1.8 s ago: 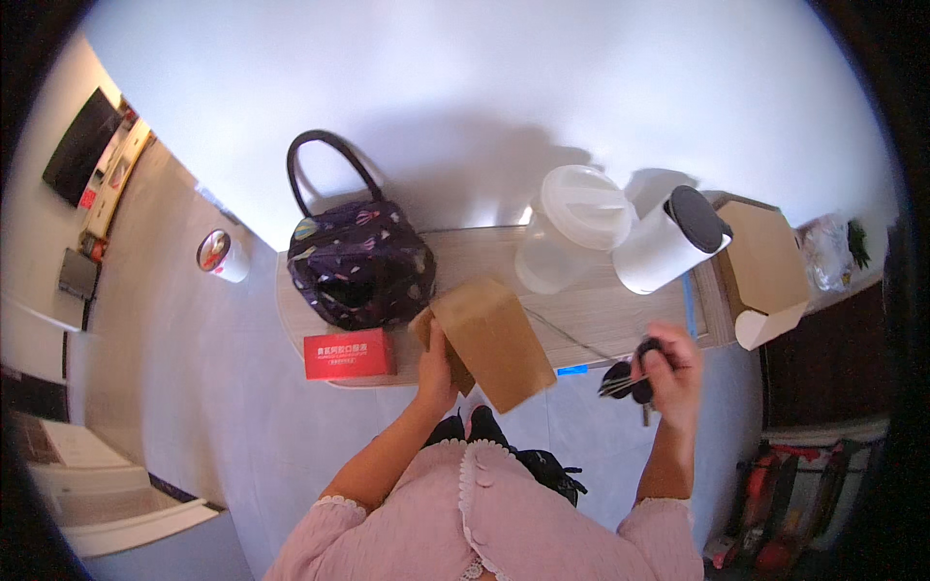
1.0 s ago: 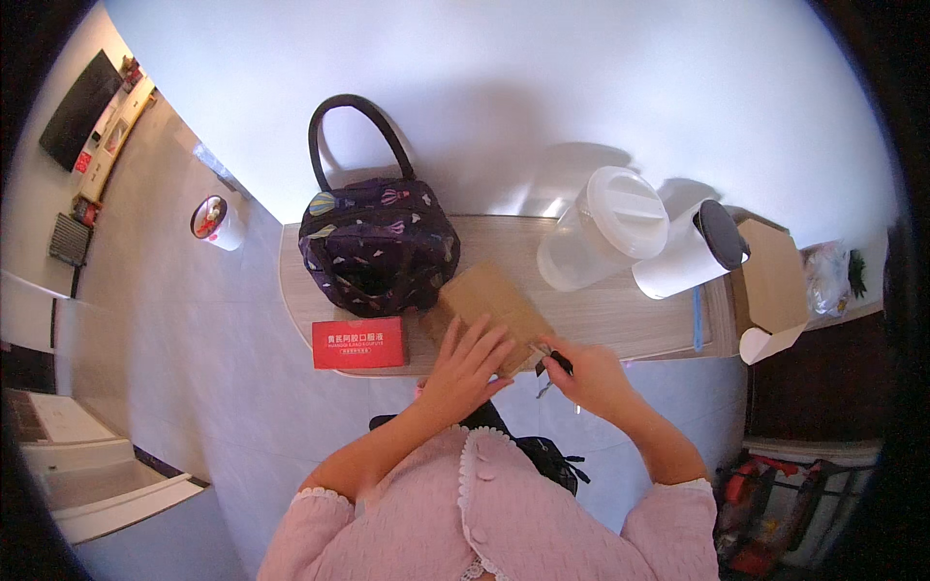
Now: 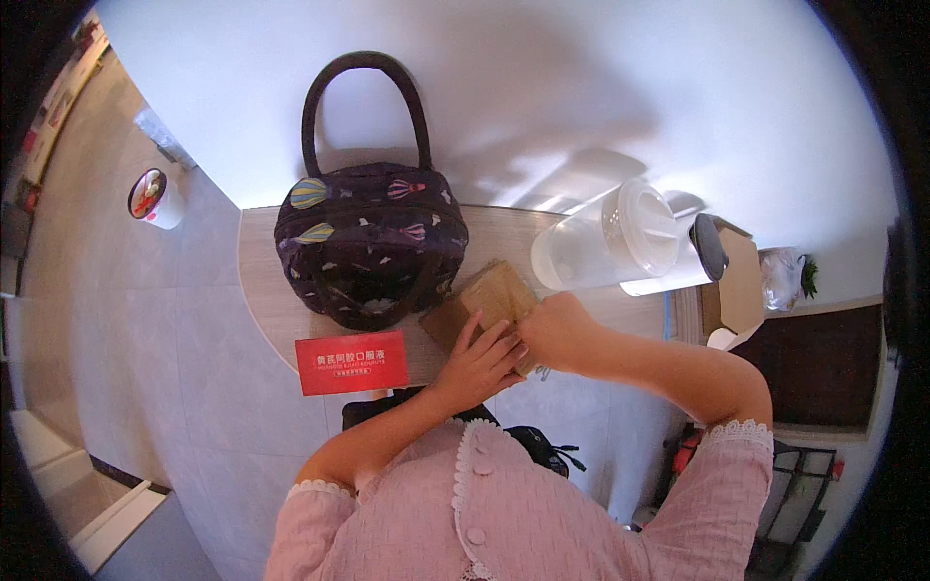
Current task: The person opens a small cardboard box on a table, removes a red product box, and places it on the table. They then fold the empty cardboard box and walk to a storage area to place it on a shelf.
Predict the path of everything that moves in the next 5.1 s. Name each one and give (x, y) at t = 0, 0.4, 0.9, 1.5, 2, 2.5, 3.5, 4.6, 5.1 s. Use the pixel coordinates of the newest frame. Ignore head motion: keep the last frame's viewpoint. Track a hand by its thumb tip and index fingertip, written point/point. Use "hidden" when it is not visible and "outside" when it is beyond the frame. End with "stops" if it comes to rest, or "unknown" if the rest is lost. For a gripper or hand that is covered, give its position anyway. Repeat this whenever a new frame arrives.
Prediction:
small brown cardboard box: (482, 312) (489, 312) (490, 312) (497, 324) (494, 338) (495, 344) (482, 339) (505, 341) (503, 345)
bunch of keys with black fob and cord: (535, 357) (522, 330) (519, 280) (512, 206) (486, 216) stops
left hand: (519, 380)/(520, 348) (522, 376)/(520, 344) (520, 371)/(517, 344) (499, 386)/(524, 353) (485, 395)/(507, 376) (475, 396)/(495, 383) (487, 341)/(459, 341) (503, 357)/(505, 350) (501, 354)/(504, 349)
right hand: (539, 344)/(544, 342) (544, 351)/(549, 346) (553, 343)/(560, 341) (519, 218)/(530, 218) (503, 249)/(504, 245) (519, 270)/(523, 268) (505, 339)/(522, 316) (523, 351)/(535, 333) (527, 351)/(531, 334)

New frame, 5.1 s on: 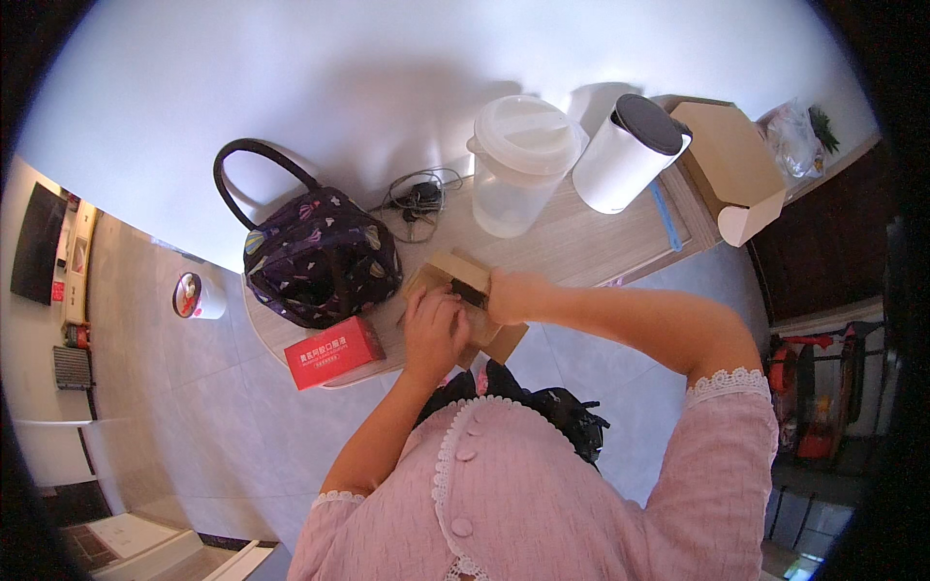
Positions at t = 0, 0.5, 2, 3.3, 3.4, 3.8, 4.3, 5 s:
small brown cardboard box: (465, 305) (469, 305) (444, 290) (455, 358) (451, 354) (449, 355) (442, 339) (497, 317)
left hand: (460, 313)/(457, 307) (479, 322)/(471, 304) (435, 322)/(382, 285) (454, 305)/(456, 292) (452, 305)/(454, 293) (461, 304)/(456, 291) (421, 254)/(412, 264) (483, 316)/(471, 311)
right hand: (497, 304)/(502, 287) (510, 294)/(513, 293) (481, 307)/(490, 285) (467, 319)/(477, 305) (466, 321)/(474, 307) (463, 320)/(472, 307) (471, 317)/(470, 302) (520, 309)/(536, 260)

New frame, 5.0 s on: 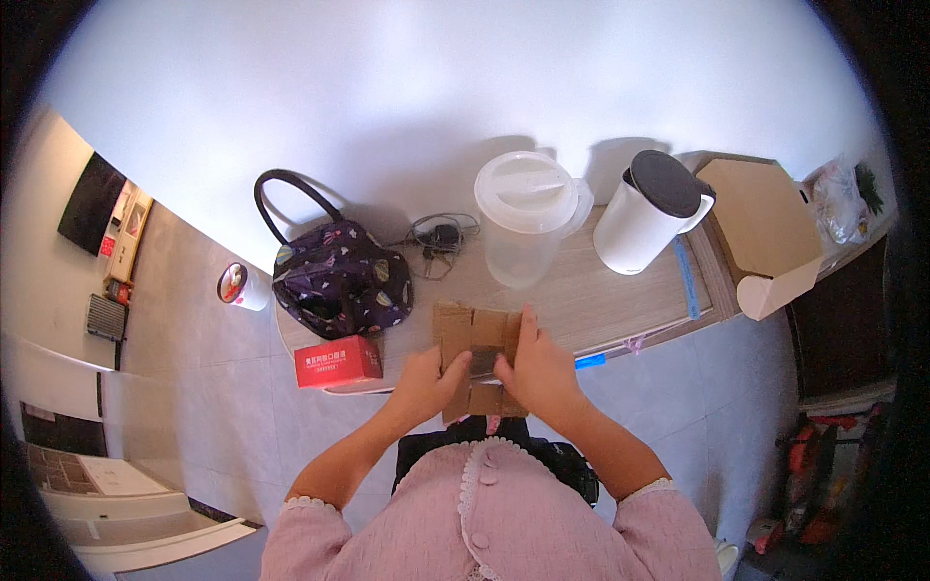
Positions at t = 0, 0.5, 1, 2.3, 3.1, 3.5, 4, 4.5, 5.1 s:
small brown cardboard box: (480, 360) (482, 371) (458, 361) (510, 454) (521, 479) (522, 475) (514, 478) (510, 479) (495, 486)
white shipping label: hidden (493, 340) (470, 341) (569, 459) (586, 466) (589, 465) (584, 463) (579, 471) (564, 469)
left hand: (464, 357)/(458, 351) (460, 366)/(459, 323) (417, 403)/(409, 365) (477, 501)/(484, 472) (502, 521)/(509, 493) (502, 521)/(507, 493) (502, 530)/(504, 503) (488, 527)/(497, 498) (478, 528)/(488, 500)
right hand: (502, 357)/(529, 313) (495, 386)/(496, 359) (474, 416)/(509, 379) (543, 505)/(546, 499) (563, 511)/(568, 504) (564, 509)/(569, 503) (552, 510)/(557, 506) (557, 514)/(562, 507) (539, 513)/(543, 507)

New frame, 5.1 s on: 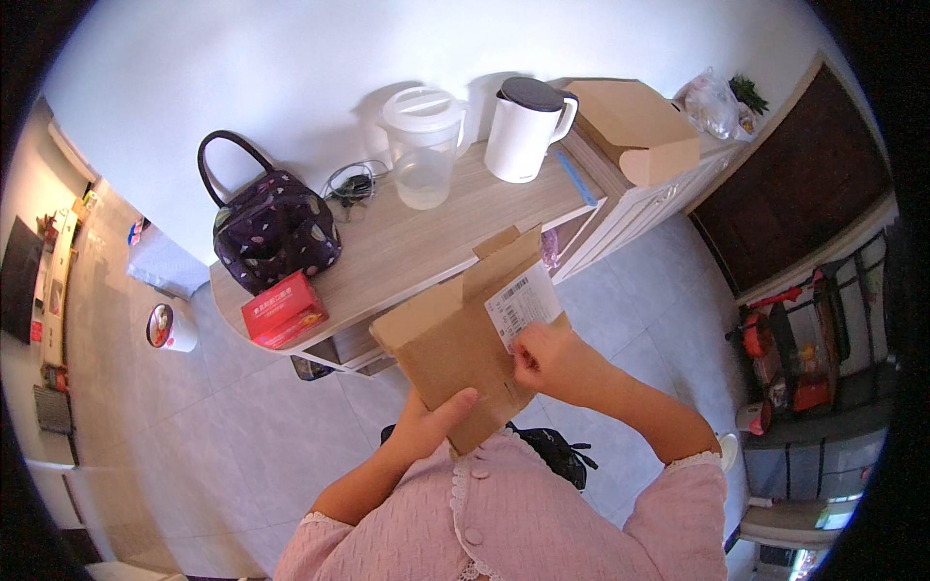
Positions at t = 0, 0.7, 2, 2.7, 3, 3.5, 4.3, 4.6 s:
small brown cardboard box: (468, 341) (454, 362) (658, 439) (748, 436) (760, 434) (775, 455) (786, 452) (790, 450)
white shipping label: (523, 305) (495, 335) (670, 463) (743, 467) (750, 460) (764, 476) (777, 474) (784, 473)
left hand: (470, 392)/(467, 366) (429, 394)/(435, 369) (645, 447)/(642, 433) (736, 450)/(734, 438) (750, 450)/(749, 439) (766, 471)/(766, 460) (778, 464)/(777, 458) (781, 465)/(778, 460)
right hand: (522, 362)/(522, 353) (499, 358)/(507, 359) (684, 487)/(677, 481) (745, 473)/(757, 467) (751, 466)/(763, 458) (765, 479)/(772, 471) (782, 478)/(783, 480) (787, 473)/(792, 471)

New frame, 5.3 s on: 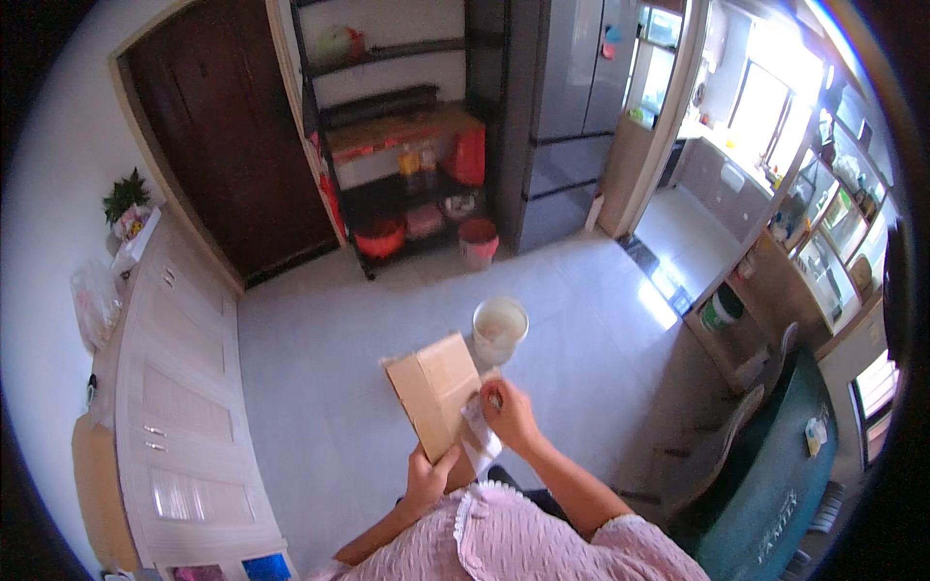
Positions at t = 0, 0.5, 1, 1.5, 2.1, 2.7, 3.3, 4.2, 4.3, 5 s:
small brown cardboard box: (439, 399) (452, 400) (487, 401) (491, 407) (494, 409) (481, 400) (477, 404) (492, 390) (500, 389) (474, 383)
white shipping label: (478, 426) (475, 434) (506, 440) (509, 442) (516, 443) (508, 434) (505, 433) (511, 422) (520, 420) (508, 410)
left hand: (455, 450)/(450, 439) (451, 444)/(446, 426) (480, 437)/(481, 419) (476, 444)/(477, 425) (475, 448)/(479, 432) (471, 434)/(470, 412) (462, 428)/(464, 410) (479, 405)/(480, 399) (478, 400)/(482, 397) (455, 391)/(465, 391)
right hand: (485, 400)/(486, 390) (485, 401)/(490, 390) (520, 411)/(531, 404) (523, 417)/(526, 408) (528, 417)/(528, 410) (516, 410)/(522, 406) (514, 410)/(518, 403) (524, 405)/(524, 401) (527, 403)/(527, 401) (511, 417)/(511, 412)

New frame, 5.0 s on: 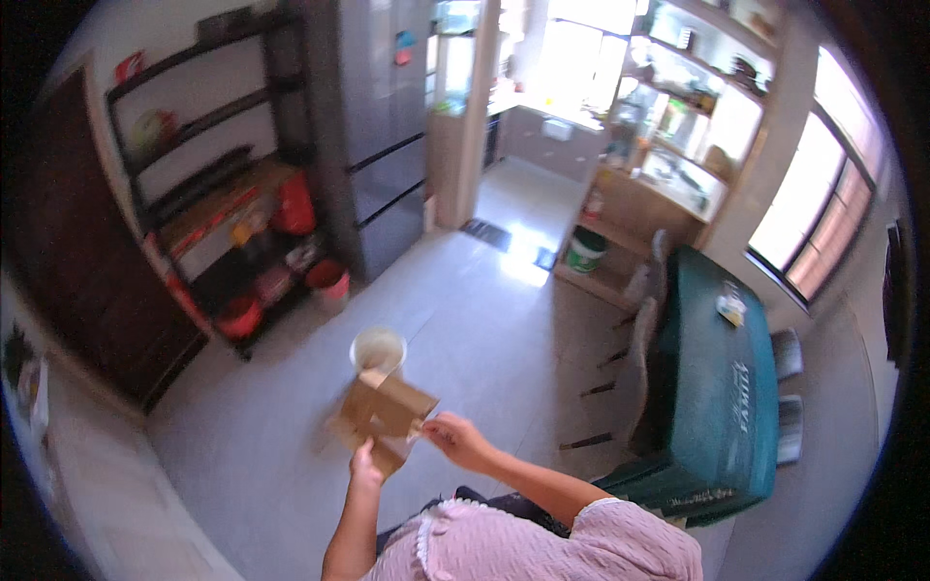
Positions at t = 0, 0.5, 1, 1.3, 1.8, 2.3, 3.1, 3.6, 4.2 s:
small brown cardboard box: (384, 417) (319, 430) (374, 424) (411, 413) (471, 359) (360, 367) (339, 317) (349, 307) (329, 296)
white shipping label: (423, 428) (450, 435) (416, 447) (452, 450) (522, 359) (488, 303) (438, 227) (389, 228) (339, 243)
left hand: (371, 432)/(380, 428) (320, 457)/(325, 451) (370, 457)/(391, 444) (400, 446)/(419, 436) (452, 384)/(464, 384) (357, 381)/(361, 380) (346, 324)/(348, 323) (357, 306)/(356, 312) (335, 294)/(335, 301)
right hand: (428, 433)/(426, 429) (463, 400)/(458, 409) (413, 423)/(409, 408) (437, 437)/(425, 433) (518, 354)/(511, 344) (483, 294)/(480, 298) (431, 225)/(428, 229) (388, 228)/(386, 230) (336, 244)/(338, 244)

